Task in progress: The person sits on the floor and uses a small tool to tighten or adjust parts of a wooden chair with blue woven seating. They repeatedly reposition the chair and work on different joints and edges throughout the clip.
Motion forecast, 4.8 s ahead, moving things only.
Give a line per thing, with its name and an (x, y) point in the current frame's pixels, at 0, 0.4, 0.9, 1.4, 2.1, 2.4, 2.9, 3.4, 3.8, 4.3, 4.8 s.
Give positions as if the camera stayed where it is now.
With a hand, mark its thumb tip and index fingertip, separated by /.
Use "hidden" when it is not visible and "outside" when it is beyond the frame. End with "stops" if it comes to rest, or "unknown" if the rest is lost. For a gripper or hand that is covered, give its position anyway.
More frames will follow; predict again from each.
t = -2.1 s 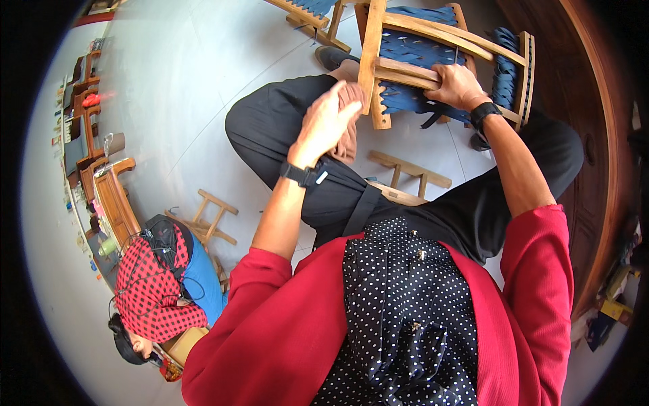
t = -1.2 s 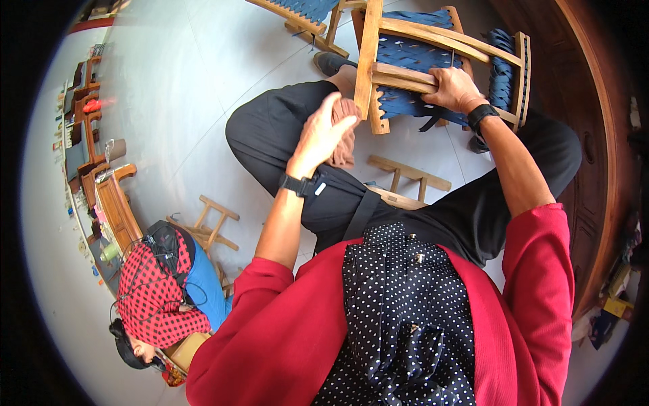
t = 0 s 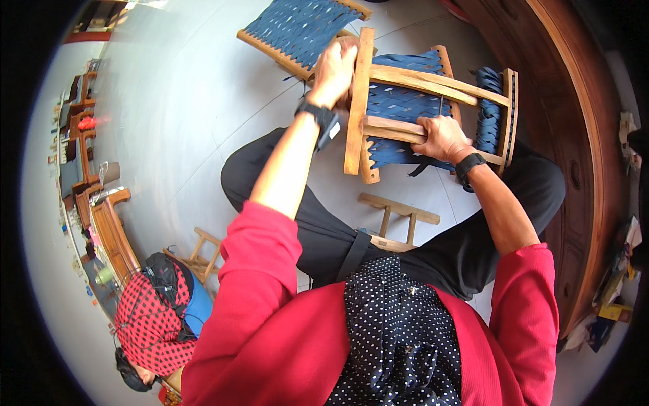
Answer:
folded wooden stool with blue webbing: (434, 108) (432, 110) (434, 106) (433, 108) (430, 108) (433, 108) (437, 110) (442, 114) (440, 109) (441, 107) (469, 96)
brown cloth: (346, 49) (346, 76) (340, 150) (349, 42) (320, 166) (342, 96) (369, 99) (369, 101) (372, 100) (375, 98) (372, 114)
left hand: (354, 48)/(350, 47) (352, 85)/(348, 82) (343, 113)/(342, 111) (359, 40)/(356, 37) (324, 152)/(319, 141) (344, 73)/(346, 53) (364, 116)/(362, 101) (365, 124)/(366, 99) (368, 122)/(369, 98) (369, 118)/(370, 97) (376, 134)/(367, 113)
right hand: (418, 146)/(424, 134) (416, 144)/(422, 135) (417, 141)/(423, 129) (415, 144)/(422, 135) (414, 141)/(421, 129) (413, 141)/(419, 129) (412, 141)/(416, 129) (419, 140)/(428, 123) (477, 163)/(466, 166) (511, 161)/(496, 152) (586, 158)/(580, 128)

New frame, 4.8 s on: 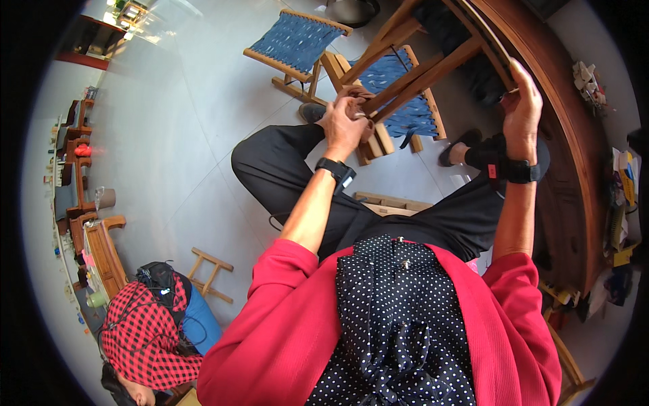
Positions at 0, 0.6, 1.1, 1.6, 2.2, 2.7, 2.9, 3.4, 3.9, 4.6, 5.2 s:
folded wooden stool with blue webbing: (426, 63) (427, 53) (429, 45) (429, 39) (427, 38) (426, 37) (428, 38) stops
brown cloth: (357, 101) (398, 114) (359, 84) (311, 86) (357, 92) (360, 84) (360, 88) (348, 83) (362, 77) (364, 80) (360, 83)
left hand: (362, 117)/(353, 101) (403, 122)/(392, 104) (361, 87)/(362, 72) (310, 92)/(309, 86) (351, 76)/(351, 69) (356, 75)/(358, 70) (357, 75)/(358, 71) (349, 70)/(345, 64) (359, 77)/(359, 70) (361, 80)/(364, 73) (358, 73)/(352, 71)
right hand: (520, 69)/(512, 58) (515, 38)/(502, 12) (484, 32)/(493, 11) (479, 44)/(488, 15) (479, 42)/(487, 13) (475, 43)/(490, 13) (477, 42)/(487, 11) (478, 41)/(492, 13) (480, 44)/(496, 14) (482, 43)/(496, 12) (486, 46)/(498, 14)

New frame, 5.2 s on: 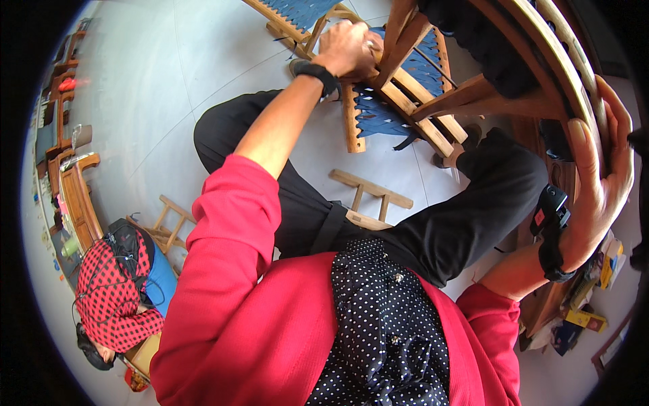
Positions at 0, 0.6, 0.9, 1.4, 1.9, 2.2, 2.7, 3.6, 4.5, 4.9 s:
folded wooden stool with blue webbing: (491, 61) (490, 62) (488, 60) (486, 59) (486, 60) (486, 60) (486, 60) (485, 60) (481, 53) (480, 51)
brown cloth: (369, 56) (373, 64) (360, 52) (375, 58) (369, 58) (339, 48) (364, 47) (365, 60) (329, 58) (360, 81)
left hand: (370, 43)/(364, 38) (371, 55)/(368, 47) (363, 41)/(357, 35) (375, 53)/(371, 40) (361, 47)/(364, 42) (339, 29)/(339, 23) (368, 62)/(367, 54) (364, 79)/(369, 66) (334, 64)/(337, 49) (364, 91)/(371, 69)
right hand: (567, 123)/(598, 87) (572, 119)/(597, 87) (569, 120)/(599, 85) (566, 119)/(597, 83) (567, 124)/(598, 88) (566, 125)/(600, 88) (558, 128)/(597, 84) (547, 117)/(584, 74) (544, 113)/(582, 73) (543, 109)/(578, 69)

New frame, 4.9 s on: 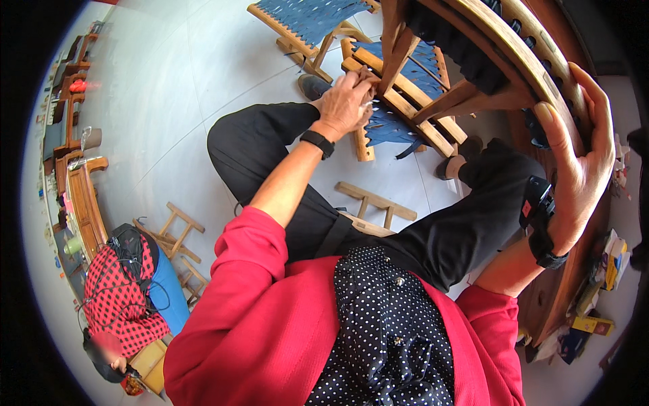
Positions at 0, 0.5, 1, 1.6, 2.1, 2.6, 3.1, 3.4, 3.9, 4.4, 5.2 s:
folded wooden stool with blue webbing: (475, 59) (467, 57) (461, 57) (463, 57) (466, 57) (475, 63) (481, 67) (486, 73) (482, 73) (479, 66) (481, 68)
brown cloth: (366, 93) (369, 85) (361, 79) (370, 81) (348, 77) (396, 101) (395, 103) (391, 106) (397, 107) (400, 121) (394, 112)
left hand: (370, 103)/(377, 82) (366, 95)/(372, 80) (359, 84)/(368, 72) (363, 90)/(370, 75) (351, 85)/(352, 64) (389, 109)/(392, 91) (386, 111)/(396, 93) (385, 112)/(397, 94) (388, 110)/(399, 90) (398, 127)/(407, 103) (390, 116)/(390, 82)
right hand: (535, 109)/(568, 68) (528, 110)/(568, 69) (524, 111)/(562, 64) (526, 105)/(565, 66) (531, 101)/(567, 64) (534, 100)/(563, 61) (526, 100)/(572, 78) (520, 95)/(568, 65) (517, 103)/(566, 79) (515, 94)/(554, 52) (528, 106)/(560, 64)

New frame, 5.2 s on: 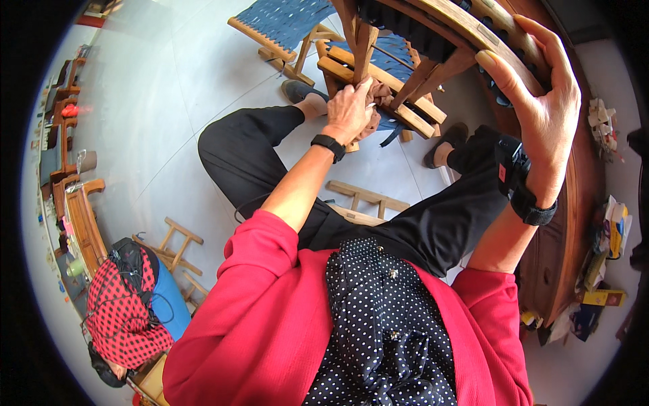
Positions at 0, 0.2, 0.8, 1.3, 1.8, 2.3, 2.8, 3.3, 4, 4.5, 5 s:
brown cloth: (375, 106) (373, 118) (376, 108) (383, 105) (384, 121) (384, 121) (374, 106) (374, 115) (372, 107) (379, 130) (369, 114)
left hand: (372, 110)/(368, 78) (370, 120)/(362, 90) (371, 111)/(368, 83) (382, 112)/(380, 84) (383, 122)/(385, 102) (383, 121)/(389, 94) (370, 110)/(380, 88) (371, 112)/(377, 83) (368, 111)/(377, 85) (377, 123)/(386, 98) (362, 113)/(371, 86)
right hand: (485, 65)/(514, 23) (483, 59)/(514, 17) (471, 58)/(523, 24) (483, 54)/(521, 12) (489, 59)/(518, 18) (487, 57)/(515, 19) (476, 49)/(503, 13) (473, 45)/(500, 10) (476, 51)/(503, 15) (468, 41)/(499, 4) (468, 48)/(507, 15)

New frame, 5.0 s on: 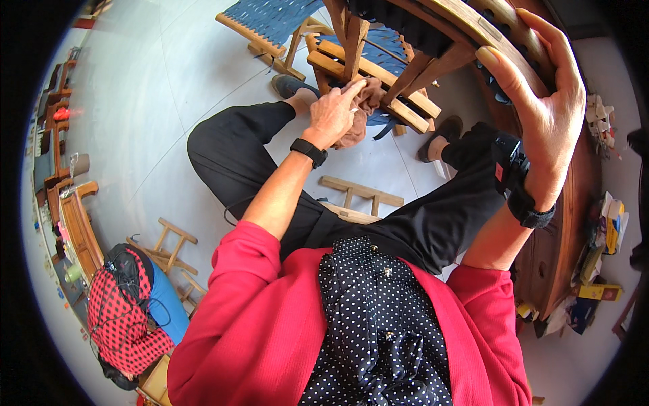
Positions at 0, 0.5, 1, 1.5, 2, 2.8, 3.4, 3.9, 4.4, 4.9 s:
brown cloth: (362, 112) (375, 136) (367, 130) (370, 117) (369, 121) (371, 132) (363, 112) (370, 107) stops
left hand: (355, 110)/(364, 82) (373, 121)/(381, 90) (366, 119)/(374, 87) (361, 127)/(365, 92) (366, 126)/(370, 90) (367, 122)/(379, 85) (355, 113)/(361, 74) (357, 115)/(358, 74) (360, 118)/(354, 75) (357, 112)/(363, 71)
right hand: (479, 60)/(526, 24) (486, 59)/(519, 15) (485, 59)/(521, 19) (472, 61)/(527, 30) (486, 63)/(524, 18) (493, 62)/(524, 18) (493, 60)/(524, 16) stops

